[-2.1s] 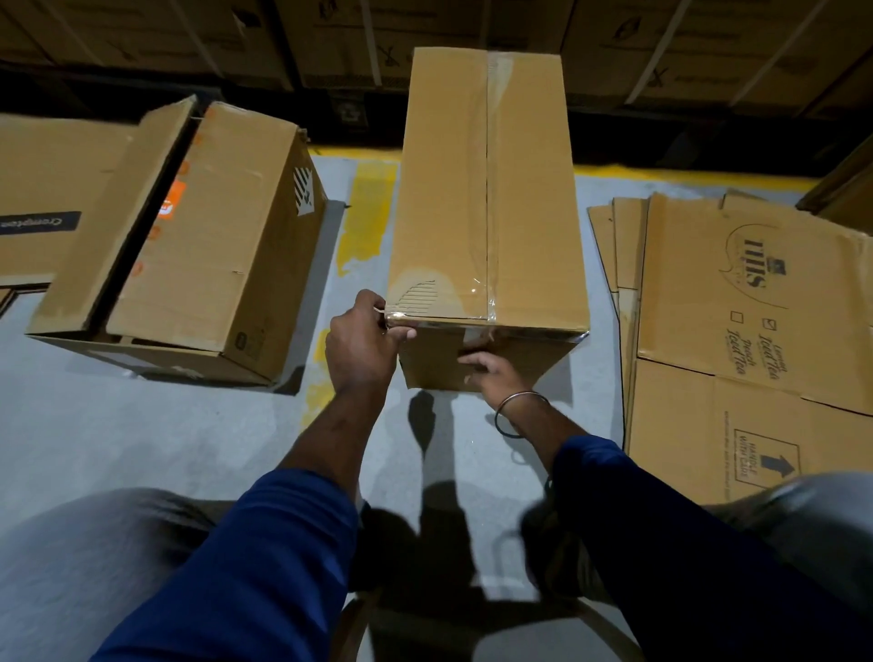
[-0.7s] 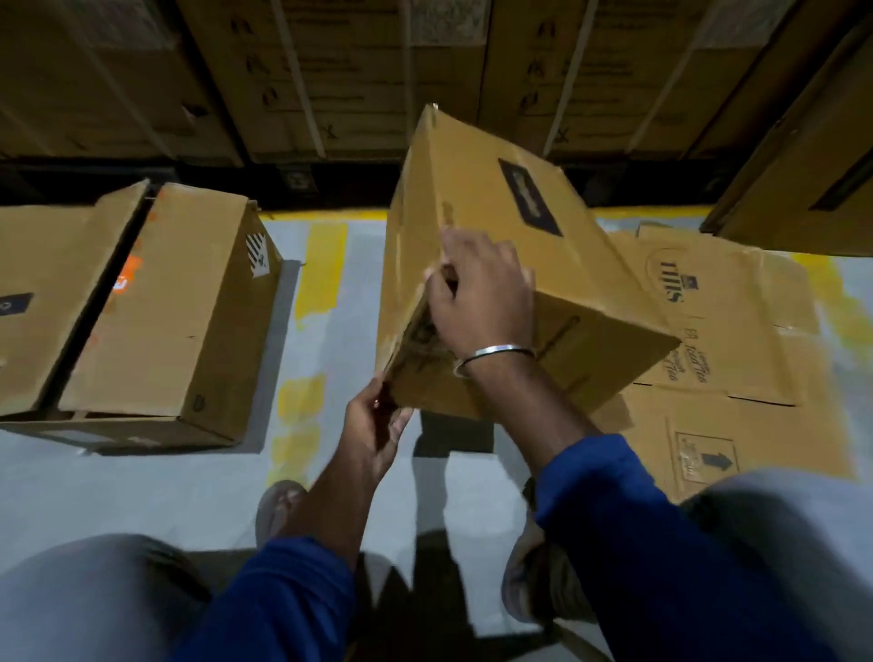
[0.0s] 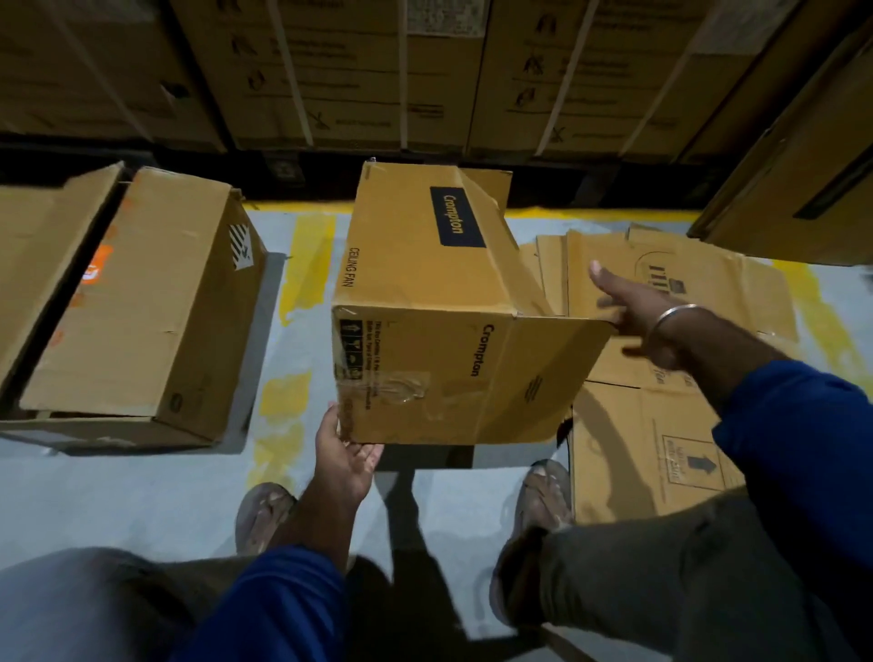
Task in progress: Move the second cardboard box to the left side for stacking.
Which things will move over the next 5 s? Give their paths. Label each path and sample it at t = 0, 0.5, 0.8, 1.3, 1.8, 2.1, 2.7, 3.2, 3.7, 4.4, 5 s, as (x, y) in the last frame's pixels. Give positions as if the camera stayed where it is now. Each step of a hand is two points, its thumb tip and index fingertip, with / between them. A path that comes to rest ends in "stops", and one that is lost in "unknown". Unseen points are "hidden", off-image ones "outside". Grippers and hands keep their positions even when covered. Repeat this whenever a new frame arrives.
narrow Crompton cardboard box: (453, 311) (437, 303) (422, 299) (408, 315) (403, 340) (432, 349) (434, 344) (441, 365) (447, 383) (461, 362) (437, 353)
left hand: (342, 402)/(366, 407) (345, 408)/(348, 427) (236, 322)/(244, 343) (353, 339)/(337, 347) (323, 394)/(324, 373) (327, 383)/(316, 366) (331, 423)/(374, 352) (359, 475)/(369, 438) (361, 454)/(366, 423) (391, 352)/(382, 333) (417, 444)/(405, 414)
right hand: (577, 269)/(591, 309) (551, 294)/(553, 304) (510, 266)/(531, 268) (380, 426)/(368, 400) (447, 448)/(453, 442) (441, 407)/(446, 415) (454, 421)/(437, 399) (433, 269)/(426, 215) (447, 262)/(451, 243) (499, 246)/(493, 238) (478, 422)/(483, 393)

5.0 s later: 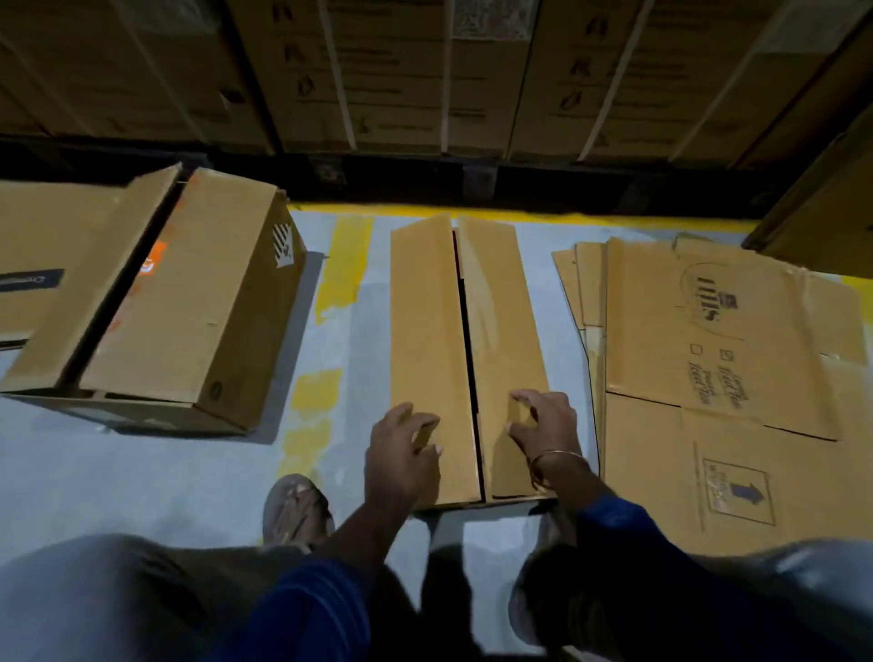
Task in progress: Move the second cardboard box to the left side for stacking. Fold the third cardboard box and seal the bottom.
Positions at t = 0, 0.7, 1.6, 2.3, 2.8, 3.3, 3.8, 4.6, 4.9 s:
narrow Crompton cardboard box: (467, 358) (448, 349) (299, 312) (279, 325) (267, 317) stops
Hills iced tea cardboard box: (730, 412) (730, 412) (730, 412) (730, 412) (730, 412) (730, 412) (730, 412) (728, 316) (613, 276)
left hand: (441, 448)/(431, 418) (409, 435)/(371, 444) (249, 372)/(251, 376) (325, 337)/(322, 329) (562, 433)/(557, 431) (596, 447)/(603, 450) (581, 451)/(588, 455) (489, 371)/(475, 387) (423, 308)/(430, 386)
right hand: (505, 431)/(511, 402) (481, 434)/(502, 416) (310, 400)/(350, 367) (390, 377)/(398, 360) (688, 438)/(695, 433) (624, 480)/(664, 461) (601, 467)/(644, 439) (807, 274)/(824, 281) (766, 197)/(751, 176)

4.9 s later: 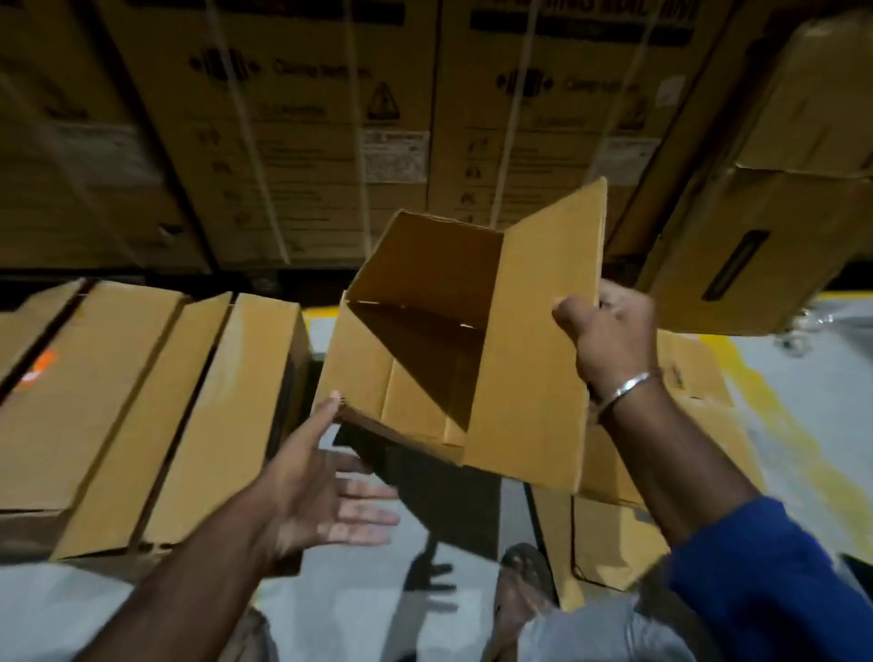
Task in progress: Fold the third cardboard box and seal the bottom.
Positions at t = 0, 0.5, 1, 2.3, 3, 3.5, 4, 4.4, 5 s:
Hills iced tea cardboard box: (471, 362) (482, 372) (467, 383) (407, 404) (416, 426) (409, 428) (405, 417) (402, 418) (400, 410)
left hand: (347, 399)/(362, 468) (354, 387)/(359, 401) (324, 352)/(313, 348) (340, 427)/(307, 388) (281, 434)/(287, 404) (288, 442)/(293, 415) (283, 451)/(294, 414) (276, 456)/(294, 397) (304, 443)/(298, 395)
right hand: (562, 301)/(550, 289) (565, 335)/(562, 321) (571, 385)/(587, 384) (477, 401)/(485, 364) (560, 464)/(531, 430) (427, 519)/(410, 433) (443, 476)/(439, 449) (441, 464)/(442, 447) (402, 343)/(399, 291)

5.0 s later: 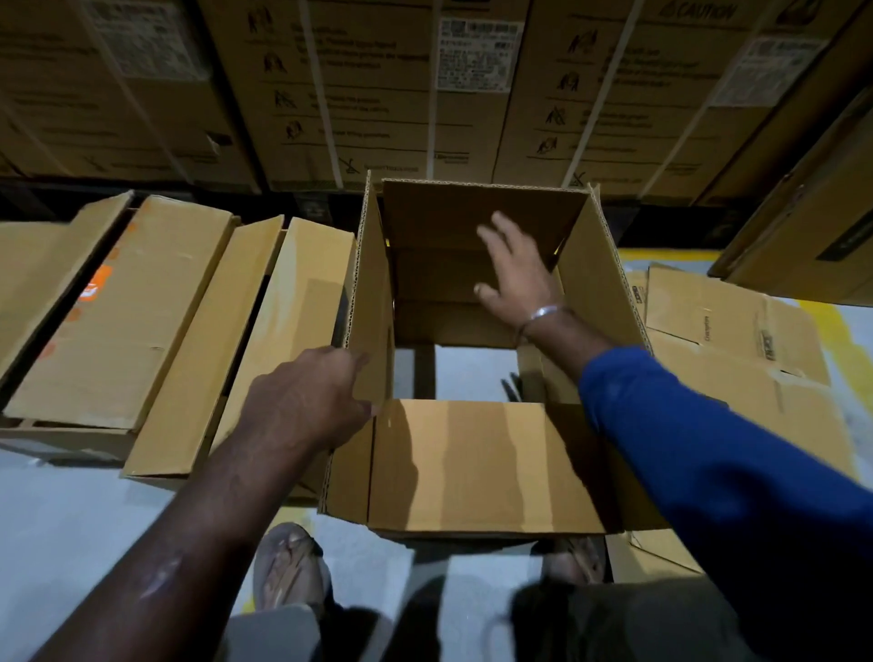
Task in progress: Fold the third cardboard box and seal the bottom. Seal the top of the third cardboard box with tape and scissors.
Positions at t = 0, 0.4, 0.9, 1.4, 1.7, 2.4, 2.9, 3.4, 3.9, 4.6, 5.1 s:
Hills iced tea cardboard box: (480, 366) (487, 382) (486, 375) (498, 377) (488, 386) (469, 389) (465, 383) (463, 367) stops
left hand: (379, 397)/(370, 341) (375, 388)/(362, 339) (415, 411)/(394, 326) (466, 440)/(437, 324) (487, 432)/(434, 332) (485, 529)/(483, 424) (449, 521)/(473, 413) (437, 504)/(456, 406) (419, 483)/(402, 409) unknown
right hand: (482, 288)/(485, 226) (519, 258)/(517, 241) (481, 353)/(489, 320) (605, 380)/(631, 358) (569, 390)/(588, 364) (525, 516)/(507, 429) (531, 526)/(501, 405) (520, 503)/(492, 400) (480, 420)/(470, 419) unknown

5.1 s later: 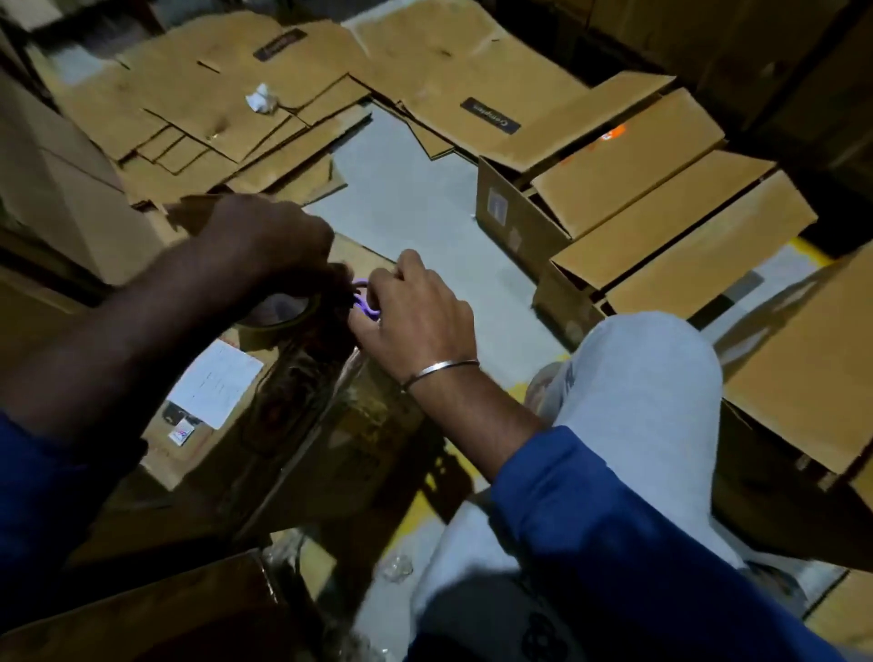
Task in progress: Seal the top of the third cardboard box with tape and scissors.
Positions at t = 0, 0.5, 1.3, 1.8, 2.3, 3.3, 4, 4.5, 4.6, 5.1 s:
roll of clear packing tape: (277, 303) (256, 312) (266, 297) (767, 257) outside outside outside outside outside outside
purple-handled scissors: (360, 296) (343, 299) (417, 236) outside outside outside outside outside outside outside
left hand: (348, 268)/(309, 262) (311, 297)/(305, 269) (327, 255)/(319, 249) (770, 201)/(760, 214) outside outside outside outside outside outside
right hand: (354, 303)/(374, 291) (367, 299)/(382, 279) (432, 269)/(457, 292) (872, 247)/(840, 257) outside outside outside outside outside outside

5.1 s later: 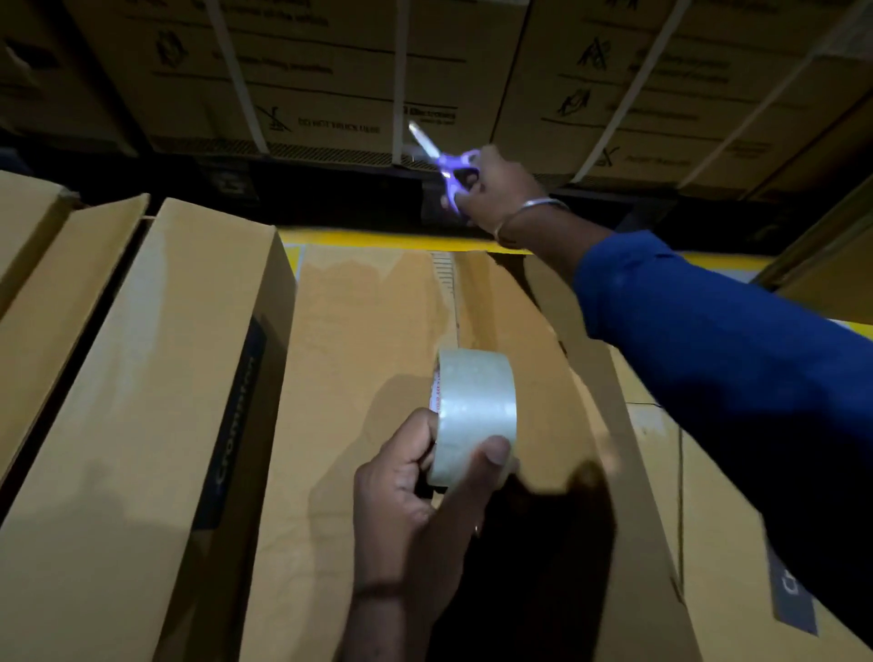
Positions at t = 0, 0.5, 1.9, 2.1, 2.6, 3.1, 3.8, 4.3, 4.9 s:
Hills iced tea cardboard box: (467, 464) (467, 464) (456, 517) (465, 538) (480, 495) (492, 528) (494, 578) stops
roll of clear packing tape: (473, 416) (500, 441) outside outside outside outside outside outside outside
purple-handled scissors: (447, 165) (456, 257) (477, 509) outside outside outside outside outside outside
left hand: (502, 448)/(489, 441) (515, 424)/(517, 442) outside outside outside outside outside outside outside
right hand: (446, 193)/(451, 169) (459, 289)/(465, 265) (494, 562)/(499, 503) outside/(505, 651) outside outside outside outside outside

